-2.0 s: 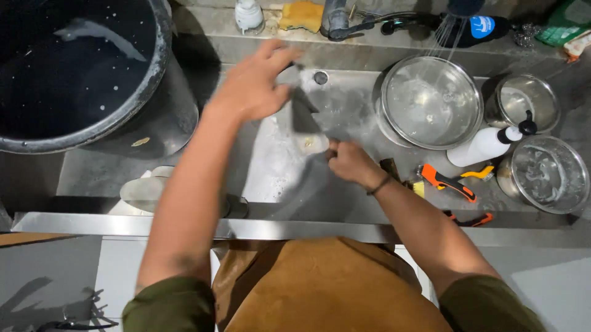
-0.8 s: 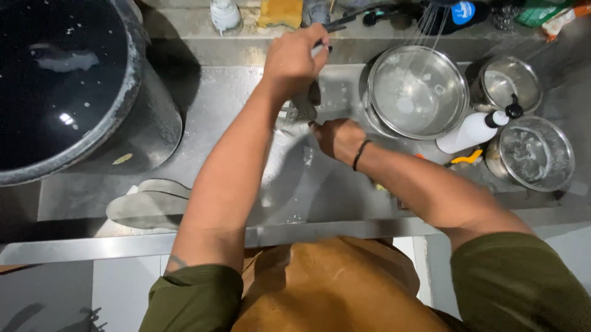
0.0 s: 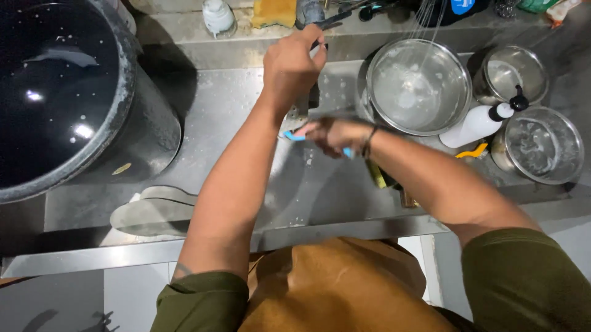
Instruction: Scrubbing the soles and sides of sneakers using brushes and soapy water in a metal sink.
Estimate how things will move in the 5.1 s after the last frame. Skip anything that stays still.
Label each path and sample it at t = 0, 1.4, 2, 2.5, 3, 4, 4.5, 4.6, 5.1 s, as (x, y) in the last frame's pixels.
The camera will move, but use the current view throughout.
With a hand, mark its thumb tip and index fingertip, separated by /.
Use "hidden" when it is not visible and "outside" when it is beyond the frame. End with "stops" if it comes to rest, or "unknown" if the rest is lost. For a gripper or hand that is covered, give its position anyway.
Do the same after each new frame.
grey sneaker with white stripes and black sole: (301, 100) (298, 98) (298, 100) (297, 104) (301, 103) (292, 101) (280, 138) (276, 151) (254, 146)
blue long-handled brush: (312, 140) (305, 149) (307, 150) (310, 151) (308, 151) (380, 120) (374, 137) (353, 155) hidden
left hand: (320, 45)/(319, 44) (309, 48)/(310, 44) (309, 45)/(307, 40) (306, 47)/(304, 42) (311, 45)/(307, 40) (299, 57)/(294, 26) (285, 86)/(282, 73) (282, 98)/(281, 87) (290, 101)/(287, 98)
right hand: (309, 137)/(298, 138) (311, 153)/(301, 147) (308, 152)/(296, 144) (312, 151)/(294, 148) (308, 148)/(296, 147) (398, 127)/(380, 118) (386, 149)/(373, 135) (365, 165)/(353, 151) (302, 149)/(296, 146)

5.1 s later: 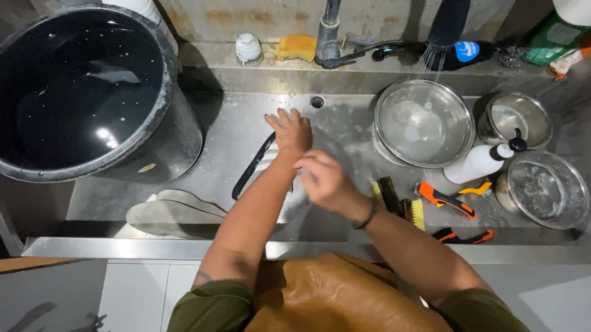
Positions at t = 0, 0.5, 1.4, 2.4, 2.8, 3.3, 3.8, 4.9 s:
grey sneaker with white stripes and black sole: (266, 164) (264, 165) (280, 152) (268, 156) (269, 156) (280, 157) (274, 148) (270, 148)
blue long-handled brush: hidden hidden hidden (378, 174) (432, 142) (306, 192) (307, 152) (298, 153)
left hand: (303, 127)/(300, 124) (292, 143)/(289, 120) (278, 173)/(289, 159) (277, 154)/(278, 134) (276, 149)/(282, 132) (285, 151)/(287, 139) (281, 148)/(284, 134) (277, 142)/(282, 126)
right hand: (308, 168)/(302, 165) (305, 160)/(300, 154) (333, 152)/(329, 150) (409, 184)/(405, 179) (442, 148)/(439, 140) (324, 194)/(316, 191) (310, 153)/(322, 153) (303, 146)/(311, 153)

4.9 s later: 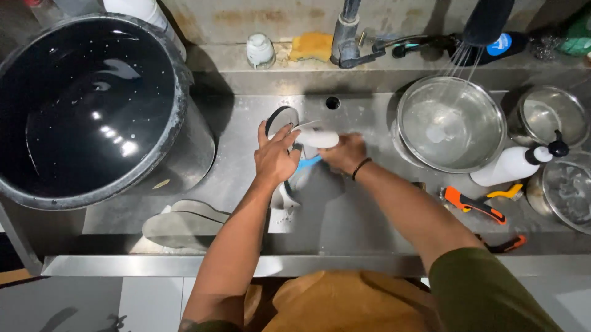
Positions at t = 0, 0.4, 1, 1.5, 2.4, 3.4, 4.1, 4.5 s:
blue long-handled brush: (314, 160) (304, 180) (310, 194) (325, 171) (313, 192) (327, 167) (336, 171) (454, 143)
right hand: (319, 153)/(327, 159) (325, 166)/(330, 172) (326, 173)/(329, 181) (336, 170)/(343, 177) (333, 179)/(341, 183) (334, 166)/(347, 178) (361, 164)/(368, 173) (467, 151)/(471, 148)

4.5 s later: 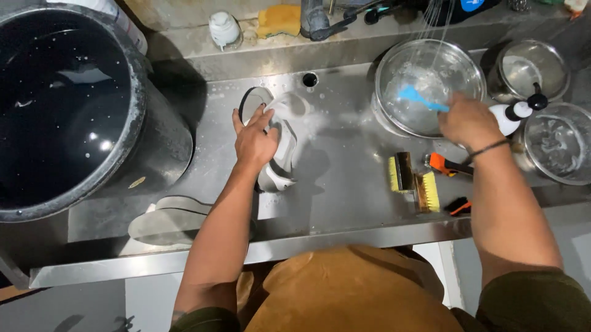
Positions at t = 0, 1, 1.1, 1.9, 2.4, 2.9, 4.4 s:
grey sneaker with white stripes and black sole: (272, 140) (280, 142) (283, 142) (279, 144) (278, 142) (285, 143) (285, 143)
blue long-handled brush: (432, 105) (299, 149) (299, 149) (295, 142) (292, 138) (305, 143) (307, 161)
left hand: (271, 130)/(271, 112) (290, 139)/(286, 121) (294, 139)/(290, 123) (287, 139)/(283, 120) (278, 136)/(284, 115) (290, 140)/(292, 122) (289, 142)/(294, 124)
right hand: (445, 112)/(449, 108) (306, 162)/(304, 162) (294, 144)/(294, 146) (302, 149)/(298, 149) (300, 151)/(293, 140) (315, 160)/(307, 147) (321, 172)/(315, 170)

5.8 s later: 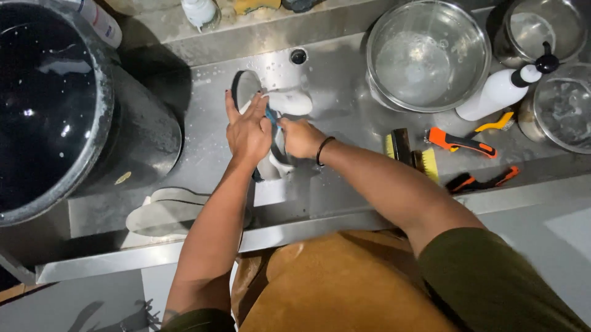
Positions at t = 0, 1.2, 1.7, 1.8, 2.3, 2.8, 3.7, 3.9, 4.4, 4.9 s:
grey sneaker with white stripes and black sole: (262, 125) (292, 100) (291, 105) (286, 106) (295, 96) (291, 105) (292, 103) (298, 97) (297, 104) (285, 107)
blue long-handled brush: (274, 118) (368, 169) stops
left hand: (261, 119)/(264, 98) (303, 122)/(295, 105) (320, 92)/(320, 89) (327, 92)/(326, 94) (303, 85)/(301, 91) (336, 93)/(330, 91) (329, 98)/(324, 104) (305, 102)/(298, 102) (293, 116)/(292, 113) (219, 117)/(209, 92)
right hand: (285, 138)/(286, 141) (343, 39)/(333, 50) (389, 42)/(377, 51) (359, 42)/(348, 53) (388, 36)/(377, 48) (406, 45)/(402, 53) (361, 41)/(357, 43) (416, 39)/(411, 46) (327, 114)/(322, 111) (335, 105)/(339, 104)

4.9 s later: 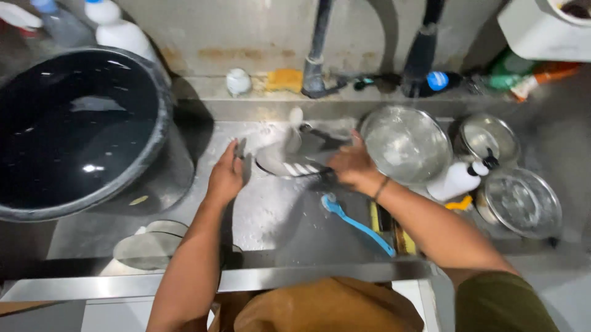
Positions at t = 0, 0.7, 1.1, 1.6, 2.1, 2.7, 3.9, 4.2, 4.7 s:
grey sneaker with white stripes and black sole: (294, 161) (348, 158) (380, 136) (308, 153) (298, 162) (300, 161) (297, 170) (299, 174) (301, 175)
left hand: (239, 159)/(235, 138) (298, 155)/(297, 130) (336, 106)/(325, 107) (246, 151)/(251, 141) (289, 195)/(291, 166) (295, 193)/(294, 181) (290, 181)/(287, 168) (288, 181)/(284, 166) (288, 180)/(283, 165)
right hand: (336, 167)/(338, 166) (386, 159)/(381, 151) (413, 128)/(396, 124) (358, 155)/(337, 158) (351, 171)/(330, 179) (360, 149)/(328, 152) (343, 161)/(323, 161) (346, 162)/(324, 162) (349, 160)/(327, 163)

